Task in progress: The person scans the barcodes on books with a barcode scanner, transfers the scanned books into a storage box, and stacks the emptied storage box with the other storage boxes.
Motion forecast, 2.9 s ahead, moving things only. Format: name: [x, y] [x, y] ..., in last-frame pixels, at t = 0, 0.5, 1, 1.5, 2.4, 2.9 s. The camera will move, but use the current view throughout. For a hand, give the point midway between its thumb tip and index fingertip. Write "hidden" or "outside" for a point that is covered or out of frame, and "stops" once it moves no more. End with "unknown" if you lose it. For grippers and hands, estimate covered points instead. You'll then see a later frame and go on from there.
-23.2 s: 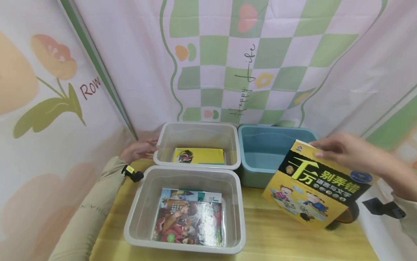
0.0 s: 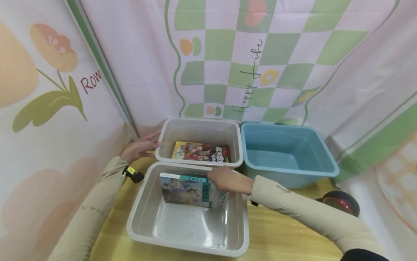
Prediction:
teal and white JINGDIAN book: [194, 190] [194, 191] [193, 182] [202, 186] [251, 157] [294, 153]
right hand: [223, 185] [232, 189] [221, 170] [225, 165] [281, 131] [325, 121]

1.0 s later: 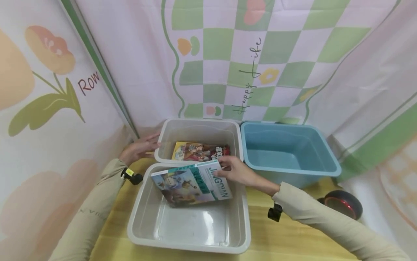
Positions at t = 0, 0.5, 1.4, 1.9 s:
teal and white JINGDIAN book: [192, 183] [201, 187] [251, 158] [294, 154]
right hand: [221, 171] [225, 166] [281, 131] [327, 121]

